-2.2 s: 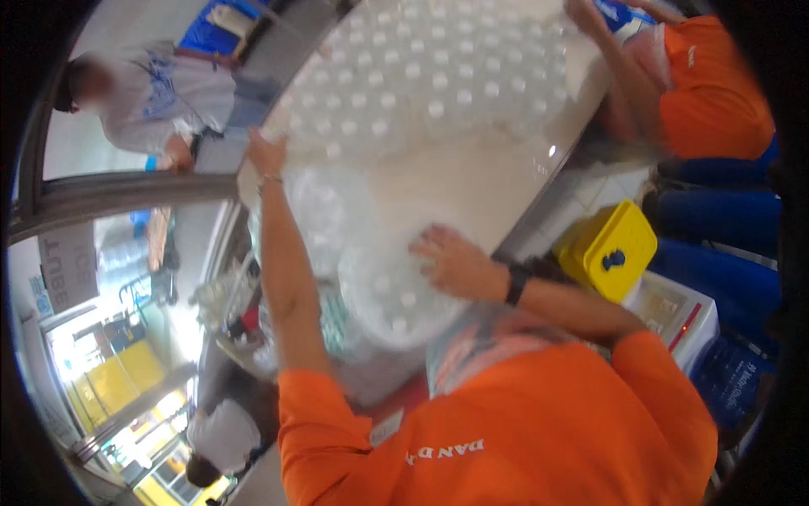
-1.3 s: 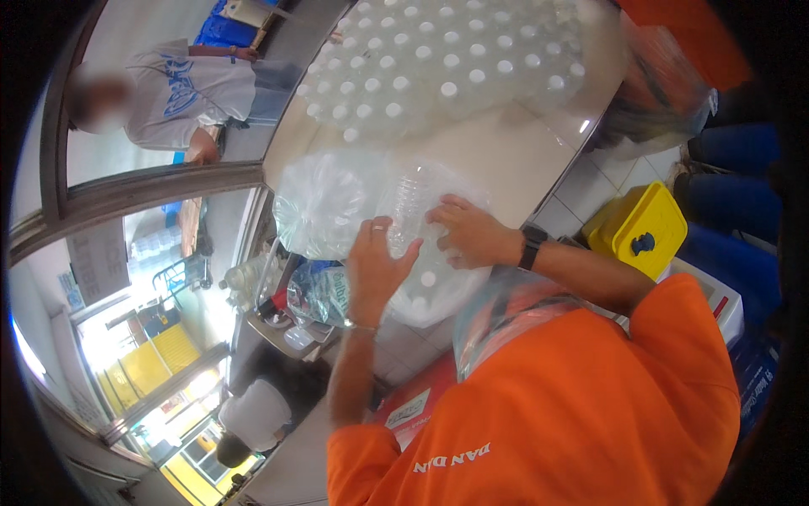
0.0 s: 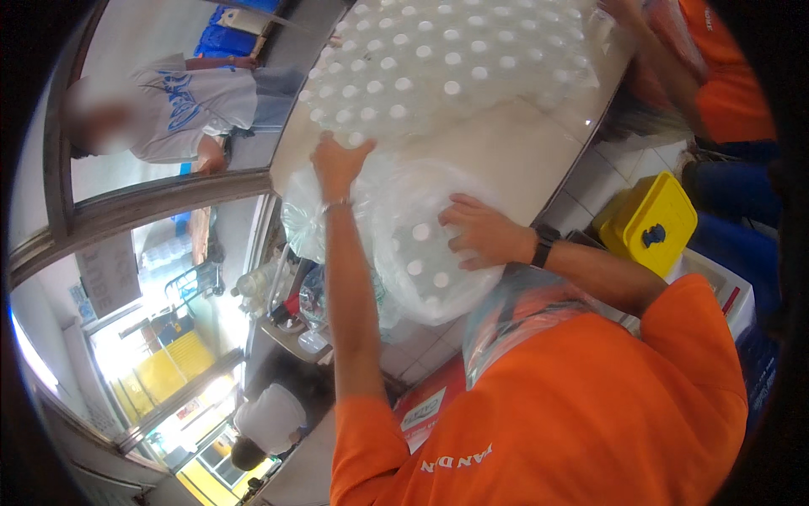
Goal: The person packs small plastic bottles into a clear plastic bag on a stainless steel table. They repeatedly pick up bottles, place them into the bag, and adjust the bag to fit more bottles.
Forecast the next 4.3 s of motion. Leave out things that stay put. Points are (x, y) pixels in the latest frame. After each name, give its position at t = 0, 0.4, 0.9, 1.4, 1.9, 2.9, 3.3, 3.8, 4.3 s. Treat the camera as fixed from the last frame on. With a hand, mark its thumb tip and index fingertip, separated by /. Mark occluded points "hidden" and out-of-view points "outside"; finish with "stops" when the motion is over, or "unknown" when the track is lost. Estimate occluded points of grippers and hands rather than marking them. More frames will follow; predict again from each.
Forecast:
clear plastic bag of bottles: (430, 243) (429, 245) (439, 231) (442, 236) (454, 226) (454, 222) (456, 239) (463, 236) (460, 231)
small white-capped bottle: (358, 142) (313, 209) (427, 276) hidden hidden hidden hidden hidden hidden
small white-capped bottle: hidden hidden hidden hidden (466, 95) (405, 314) hidden hidden hidden
left hand: (367, 144)/(336, 137) (310, 229)/(283, 223) (460, 273)/(423, 267) (438, 283)/(425, 278) (471, 296)/(454, 291) (468, 305)/(453, 295) (423, 290)/(393, 287) (420, 298)/(403, 299) (403, 297)/(392, 295)
right hand: (465, 268)/(459, 253) (464, 267)/(458, 252) (460, 267)/(440, 248) (396, 241)/(364, 213) (476, 106)/(445, 87) (386, 326)/(358, 315) (482, 223)/(472, 199) (501, 218)/(510, 193) (494, 185)/(488, 169)

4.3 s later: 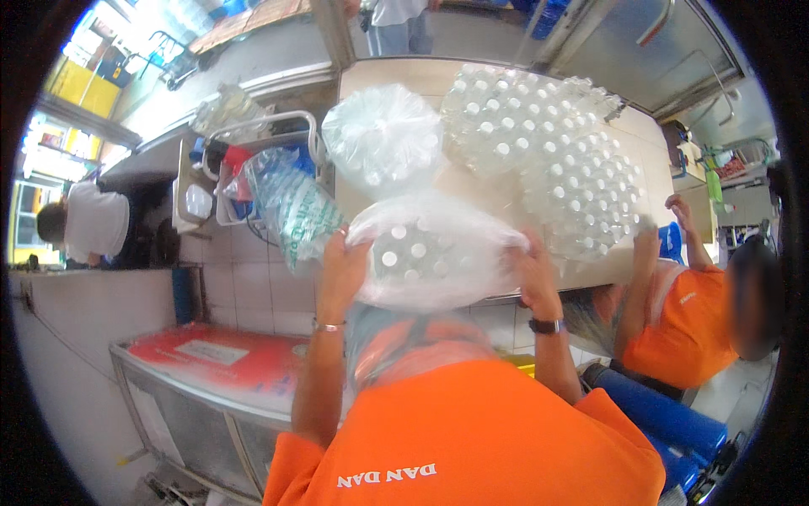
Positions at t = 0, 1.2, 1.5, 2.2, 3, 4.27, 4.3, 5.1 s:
clear plastic bag of bottles: (432, 250) (432, 253) (430, 256) (430, 262) (421, 246) (412, 256) (412, 256) (424, 246)
knotted plastic bag of bottles: (383, 137) (388, 134) (401, 103) (397, 110) stops
small white-capped bottle: hidden hidden (536, 180) (618, 242) (438, 302) (407, 270) (413, 268) (381, 260)
left hand: (365, 244)/(351, 234) (367, 154)/(356, 148) (372, 113)/(353, 104) (447, 325)/(435, 310) (402, 283)/(392, 280) (399, 276)/(398, 242) (400, 277)/(400, 243) (382, 296)/(382, 244)
right hand: (511, 247)/(516, 236) (515, 260)/(536, 232) (526, 184)/(538, 158) (632, 240)/(659, 215) (437, 310)/(439, 290) (393, 260)/(389, 247) (394, 267)/(390, 252) (354, 235)/(352, 202)

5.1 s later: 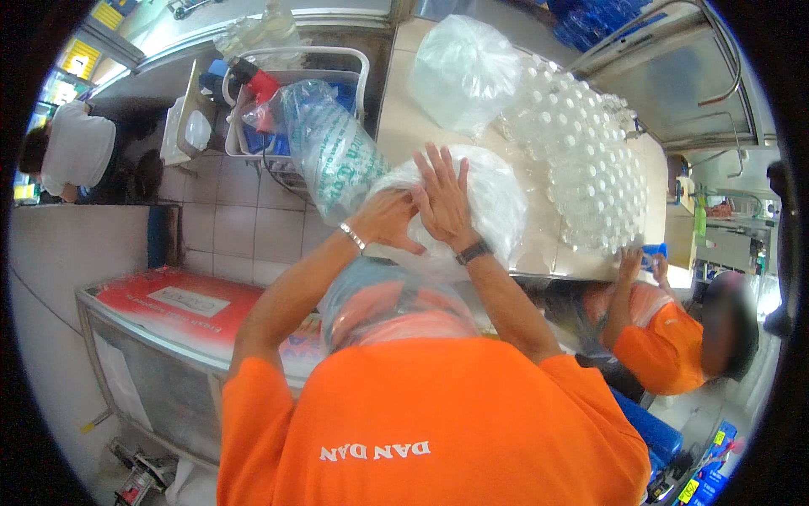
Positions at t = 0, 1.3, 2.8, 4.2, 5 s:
clear plastic bag of bottles: (461, 213) (510, 169) (494, 198) (490, 202) (459, 195)
small white-capped bottle: (436, 218) (570, 238) (607, 251) (585, 316) (468, 278)
left hand: (420, 256)/(427, 202) (500, 91)/(493, 89) (469, 178)/(467, 173) (440, 200)/(481, 138) (444, 227)/(443, 203)
right hand: (412, 186)/(414, 153) (566, 248)/(561, 248) (590, 247)/(612, 237) (579, 278)/(624, 221) (460, 247)/(459, 229)

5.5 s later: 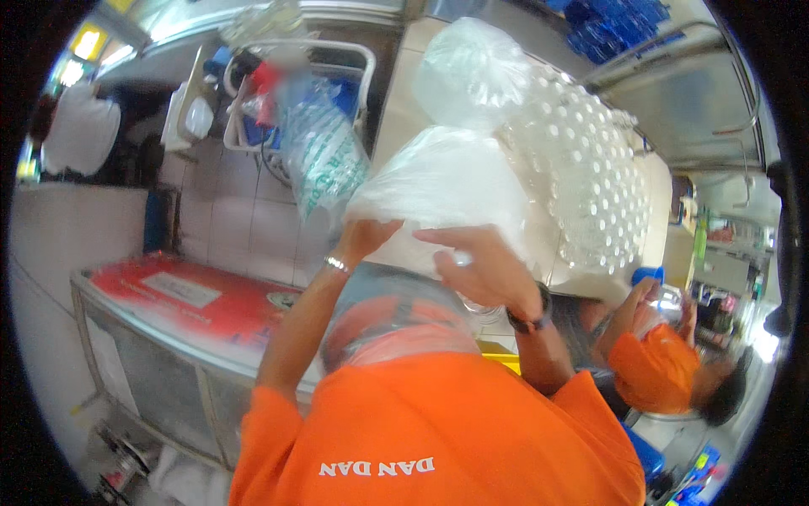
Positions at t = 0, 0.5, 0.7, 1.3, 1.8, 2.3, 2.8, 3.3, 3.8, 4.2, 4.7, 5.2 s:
clear plastic bag of bottles: (445, 196) (426, 201) (426, 200) (421, 203) (433, 188) (488, 211) (463, 187) (480, 211) (462, 207) stops
small white-capped bottle: (470, 278) (447, 206) (444, 197) (441, 206) hidden hidden hidden hidden hidden hidden hidden hidden
left hand: (406, 218)/(393, 206) (409, 212)/(401, 189) (424, 213)/(415, 180) (427, 236)/(397, 179) (394, 220)/(402, 156) (403, 185)/(368, 140) (391, 173)/(397, 160) (432, 165)/(427, 161) (422, 167)/(430, 178) (431, 156)/(458, 153) (460, 195)/(455, 183) (454, 177)/(454, 170)
right hand: (445, 251)/(436, 236) (428, 183)/(416, 170) (412, 184)/(401, 170) (408, 146)/(420, 70) (457, 191)/(484, 188) (591, 219)/(574, 170) (572, 173)/(555, 160) (480, 259)/(495, 212) (496, 184)/(493, 165) (482, 177)/(472, 164) (477, 196)/(471, 176) (467, 186)/(474, 163)

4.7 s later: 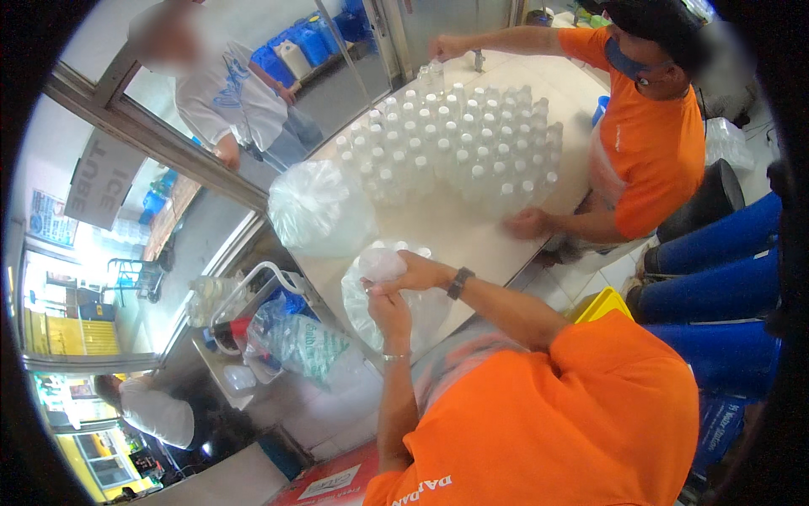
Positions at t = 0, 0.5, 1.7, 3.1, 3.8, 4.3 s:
clear plastic bag of bottles: (394, 293) (395, 294) (397, 303) (381, 303) stops
left hand: (389, 286)/(383, 280) (367, 288)/(370, 277) (385, 280)/(384, 259) (408, 302)/(405, 312) (401, 306)/(400, 311) (387, 296)/(389, 308)
right hand: (376, 294)/(368, 281) (381, 281)/(370, 263) (391, 275)/(374, 242) (385, 297)/(391, 299) (373, 279)/(367, 280) (434, 287)/(433, 281)

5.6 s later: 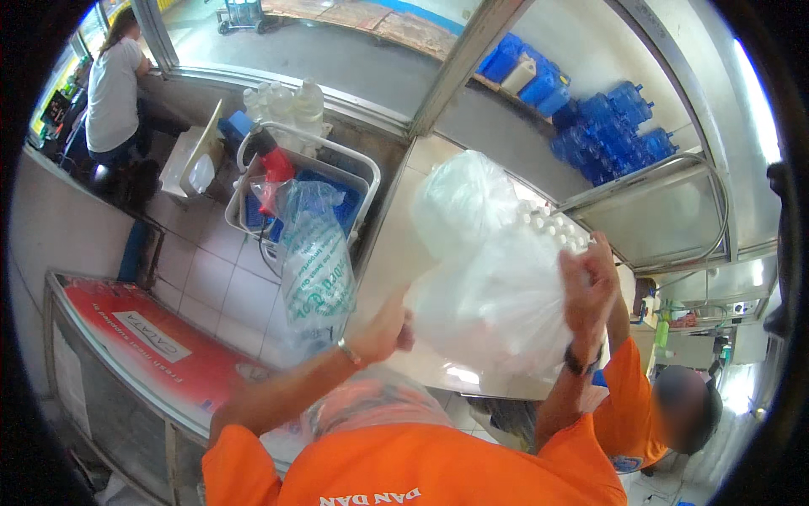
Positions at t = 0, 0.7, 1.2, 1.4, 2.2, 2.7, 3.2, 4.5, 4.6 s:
clear plastic bag of bottles: (493, 301) (487, 174) (499, 189) stops
green-printed plastic bag: (316, 259) (313, 256) (315, 229) (317, 236) (325, 262) (322, 255) stops
empty clear plastic bag: hidden hidden hidden hidden (326, 338) (387, 358) (437, 330) (446, 371) (443, 372)
left hand: (401, 281)/(407, 315) (347, 351)/(340, 346) (322, 285)/(311, 268) (320, 293)/(313, 294) (318, 413)/(330, 375) (332, 329)/(311, 328) (350, 286)/(325, 283) (366, 313)/(366, 310) (359, 322)/(357, 318)
right hand: (564, 249)/(574, 269) (536, 135)/(543, 136) (452, 317)/(449, 301) (362, 371)/(364, 360) (321, 373)/(320, 345) (423, 407)/(431, 369) (489, 389)/(500, 385) (499, 408)/(509, 391) (497, 403)/(509, 385)

